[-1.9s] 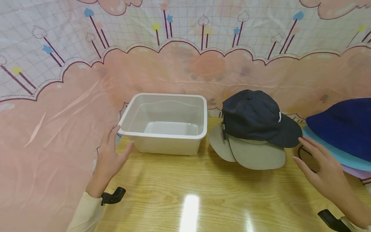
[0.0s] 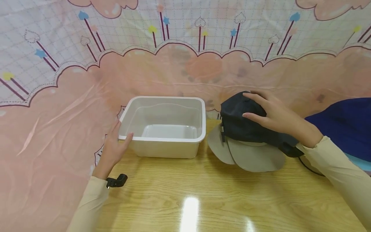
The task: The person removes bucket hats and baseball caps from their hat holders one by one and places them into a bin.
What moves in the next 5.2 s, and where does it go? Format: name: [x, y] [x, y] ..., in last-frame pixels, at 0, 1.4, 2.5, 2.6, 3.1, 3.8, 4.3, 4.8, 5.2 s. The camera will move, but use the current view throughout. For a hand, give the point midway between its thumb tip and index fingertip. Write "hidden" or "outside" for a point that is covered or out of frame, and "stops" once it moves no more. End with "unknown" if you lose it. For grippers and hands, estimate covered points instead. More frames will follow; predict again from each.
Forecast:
dark navy baseball cap: [252, 122] [258, 115] [275, 80] [272, 76] [246, 73] [213, 78] [192, 87] [180, 93] [174, 98]
right hand: [240, 106] [256, 91] [283, 46] [281, 42] [253, 37] [215, 42] [190, 56] [178, 65] [170, 72]

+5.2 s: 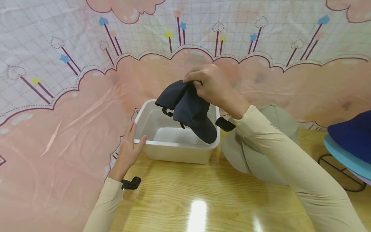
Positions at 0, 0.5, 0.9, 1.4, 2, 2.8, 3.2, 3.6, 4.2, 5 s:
dark navy baseball cap: [188, 106] [186, 109] [184, 117] [183, 126] [182, 128] [180, 133] stops
right hand: [185, 79] [182, 82] [179, 93] [178, 104] [179, 109] [172, 122] [171, 128] [173, 124] [187, 117] [208, 112]

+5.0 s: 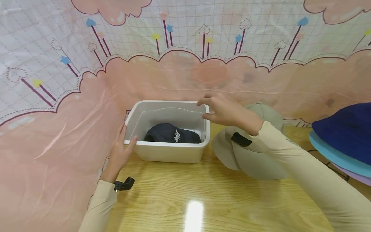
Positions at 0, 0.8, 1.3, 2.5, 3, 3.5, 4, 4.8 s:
khaki cap with letter R: [259, 151] [259, 151] [259, 151] [259, 151] [259, 151] [257, 141] stops
right hand: [196, 112] [213, 108] [225, 107] [245, 115] [246, 115] [247, 110] [246, 115] [250, 112]

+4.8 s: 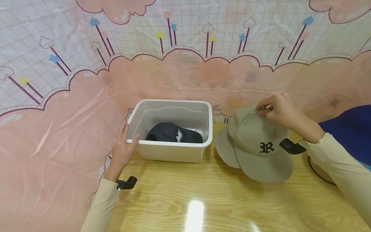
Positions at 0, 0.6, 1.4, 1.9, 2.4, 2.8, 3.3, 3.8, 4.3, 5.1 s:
khaki cap with letter R: [261, 142] [260, 138] [263, 132] [265, 127] [268, 123] [272, 120] [269, 117] [259, 113] [236, 103] [206, 90]
right hand: [253, 111] [259, 107] [267, 101] [272, 96] [277, 92] [283, 87] [281, 83] [274, 76] [248, 67] [207, 60]

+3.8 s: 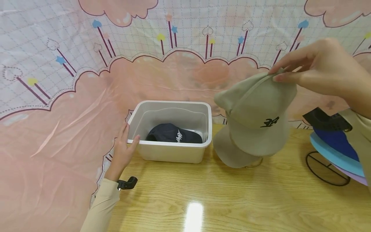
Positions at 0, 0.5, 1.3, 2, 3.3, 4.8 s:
khaki cap with letter R: [259, 112] [237, 103] [207, 91] [190, 101] [172, 123] [171, 127]
right hand: [272, 76] [248, 67] [208, 62] [185, 75] [170, 106] [171, 122]

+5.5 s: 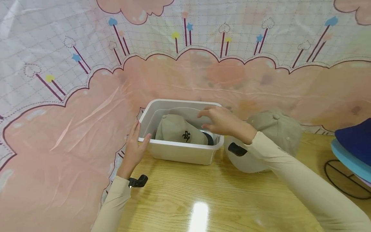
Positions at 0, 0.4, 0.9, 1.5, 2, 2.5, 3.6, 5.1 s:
khaki Colorado cap: [267, 137] [267, 137] [267, 137] [267, 137] [267, 137] [267, 137] [272, 148] [276, 138]
right hand: [195, 122] [205, 120] [216, 121] [233, 119] [246, 123] [258, 126] [267, 118] [272, 109]

